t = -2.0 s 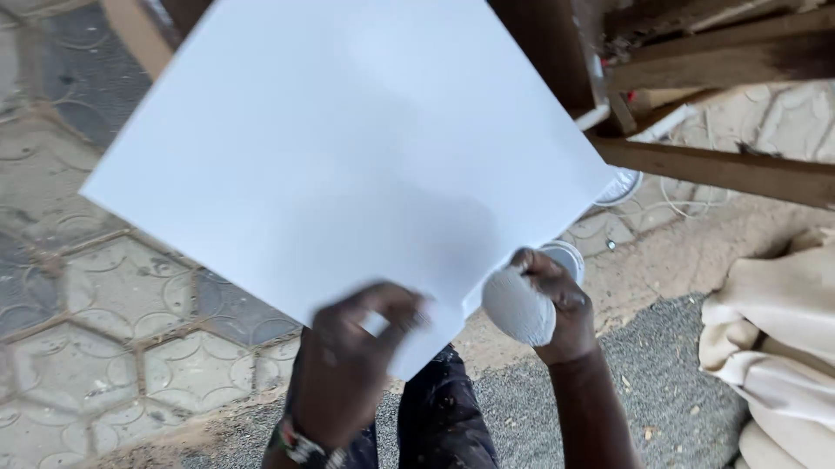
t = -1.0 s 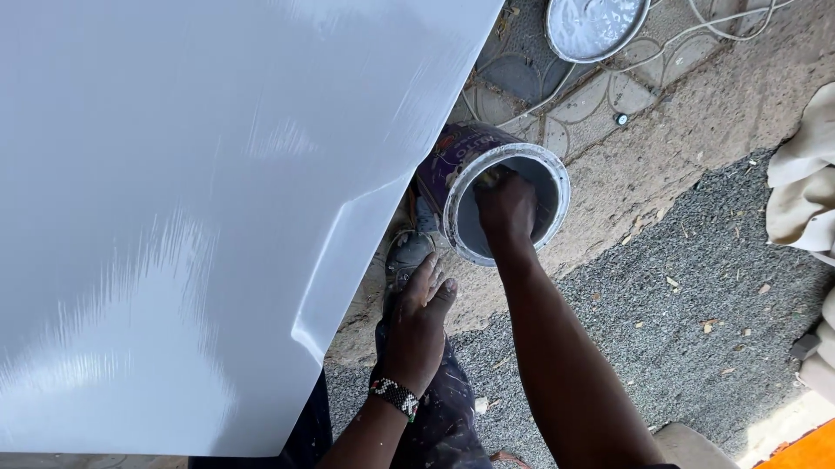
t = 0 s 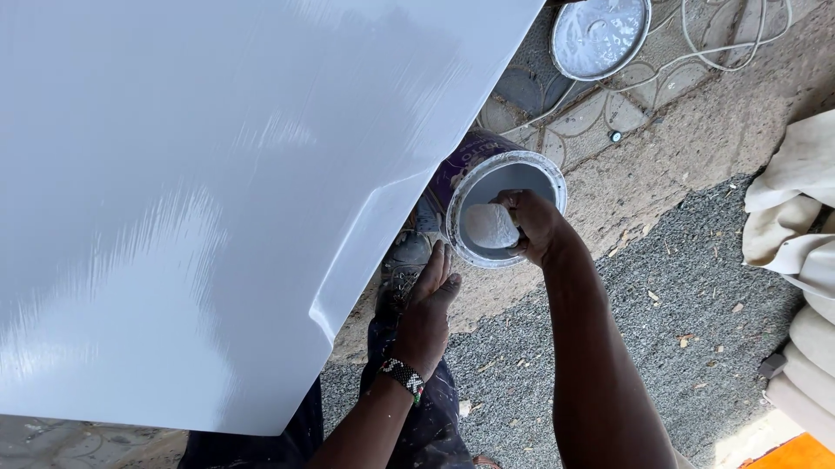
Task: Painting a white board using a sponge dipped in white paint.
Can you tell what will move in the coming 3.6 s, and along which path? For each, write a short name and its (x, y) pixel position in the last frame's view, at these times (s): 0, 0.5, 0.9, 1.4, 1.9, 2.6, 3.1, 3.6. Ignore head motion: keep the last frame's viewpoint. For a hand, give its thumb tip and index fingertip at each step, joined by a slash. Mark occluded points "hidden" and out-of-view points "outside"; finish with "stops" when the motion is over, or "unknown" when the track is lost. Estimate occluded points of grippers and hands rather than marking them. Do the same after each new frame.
paint-soaked yellow sponge: (491, 225) (498, 183) (490, 216) (493, 225) (617, 265) outside outside outside
left hand: (460, 276)/(439, 240) (459, 276)/(440, 241) (459, 274)/(440, 240) (459, 276)/(439, 240) (458, 336)/(488, 308) unknown
right hand: (501, 211)/(493, 213) (494, 189)/(494, 187) (505, 206)/(497, 207) (499, 206)/(499, 212) (616, 214)/(576, 213) outside outside outside

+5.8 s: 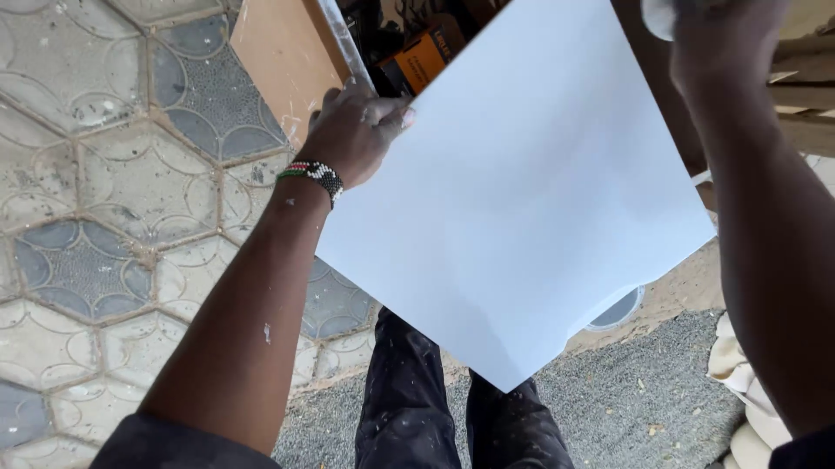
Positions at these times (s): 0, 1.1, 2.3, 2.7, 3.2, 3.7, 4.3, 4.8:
paint-soaked yellow sponge: hidden (660, 341) (592, 302) (609, 318) (666, 253) (505, 123) (609, 46) (602, 31)
left hand: (411, 109)/(412, 105) (546, 291)/(551, 276) (591, 337)/(575, 310) (593, 343)/(585, 317) (531, 289)/(533, 290) (374, 117)/(386, 112) (398, 127)/(411, 121) (400, 133)/(407, 120)

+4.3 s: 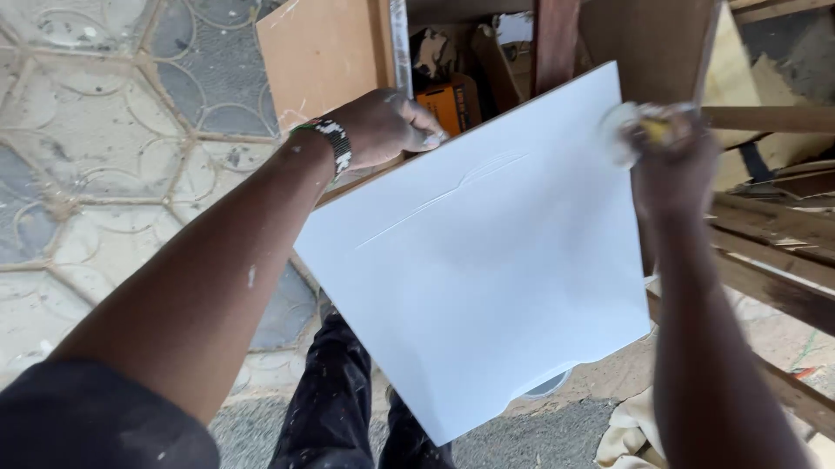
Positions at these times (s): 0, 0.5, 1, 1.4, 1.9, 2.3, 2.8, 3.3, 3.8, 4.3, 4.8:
paint-soaked yellow sponge: (633, 132) (631, 117) (469, 199) (299, 267) (434, 185) (616, 74) (562, 257) (576, 411) (540, 364) (528, 344) (521, 374)
left hand: (435, 139)/(444, 138) (434, 146)/(440, 137) (443, 110)/(443, 136) (453, 72)/(448, 136) (451, 52)/(452, 138) (442, 40)/(445, 139) (450, 59)/(446, 146) (571, 432)/(566, 407) (527, 430)/(523, 414) (520, 409)/(509, 384) (520, 404)/(509, 379)
right hand: (620, 132)/(632, 122) (603, 123)/(617, 121) (456, 201)/(466, 202) (318, 258)/(324, 261) (438, 197)/(437, 204) (609, 83)/(627, 107) (579, 245)/(569, 230) (582, 411)/(577, 393) (536, 370)/(538, 358) (523, 350)/(526, 349) (534, 374)/(526, 367)

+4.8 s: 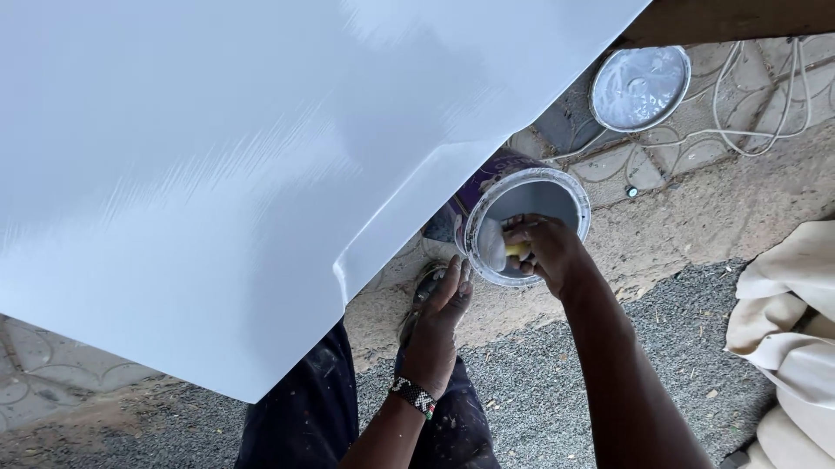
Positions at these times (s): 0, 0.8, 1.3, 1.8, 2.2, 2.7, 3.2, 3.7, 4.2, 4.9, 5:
paint-soaked yellow sponge: (497, 245) (503, 267) (516, 255) (521, 215) (513, 206) (506, 238) (516, 250) (504, 245) (610, 237) (270, 266) (200, 351)
left hand: (467, 288)/(458, 254) (454, 279)/(451, 253) (446, 275)/(450, 254) (451, 275)/(454, 252) (444, 277)/(451, 252) (452, 274)/(455, 251) (449, 271)/(452, 251) (449, 276)/(454, 253) (474, 323)/(483, 323) outside outside
right hand: (518, 238)/(504, 230) (511, 242)/(498, 247) (529, 242)/(540, 247) (507, 226)/(519, 211) (503, 218)/(512, 216) (521, 234)/(514, 226) (526, 230)/(519, 233) (519, 229)/(508, 231) (648, 247)/(612, 174) (276, 268)/(284, 258) (247, 359)/(223, 354)

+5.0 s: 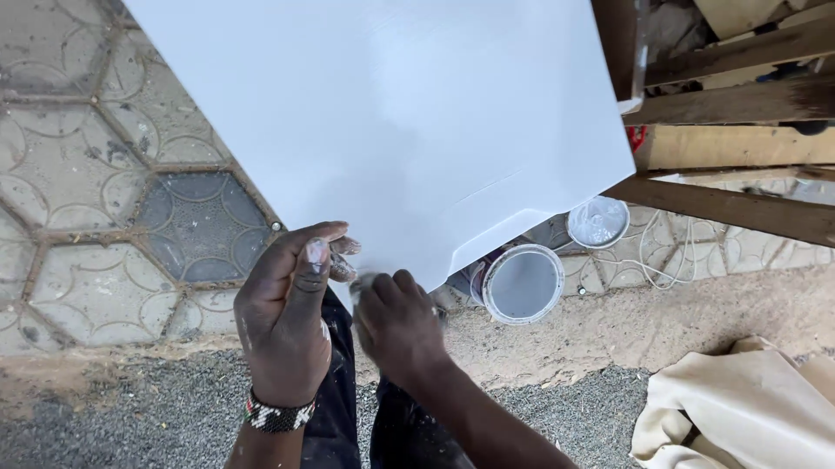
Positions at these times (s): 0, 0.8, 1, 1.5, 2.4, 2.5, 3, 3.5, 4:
paint-soaked yellow sponge: (365, 284) (455, 241) (658, 136) (568, 157) (497, 166) (250, 284) (522, 303) (506, 272) (501, 285)
left hand: (312, 251)/(333, 234) (304, 242)/(314, 217) (312, 243)/(317, 220) (296, 218)/(298, 184) (276, 186)/(285, 157) (281, 172)/(294, 143) (477, 323)/(482, 307) (466, 326)/(462, 315) (476, 314)/(473, 297)
right hand: (390, 296)/(380, 288) (467, 248)/(463, 233) (634, 134)/(645, 129) (553, 165)/(555, 171) (491, 163)/(492, 170) (276, 301)/(278, 295) (523, 302)/(530, 299) (497, 278)/(506, 280) (519, 283)/(513, 282)

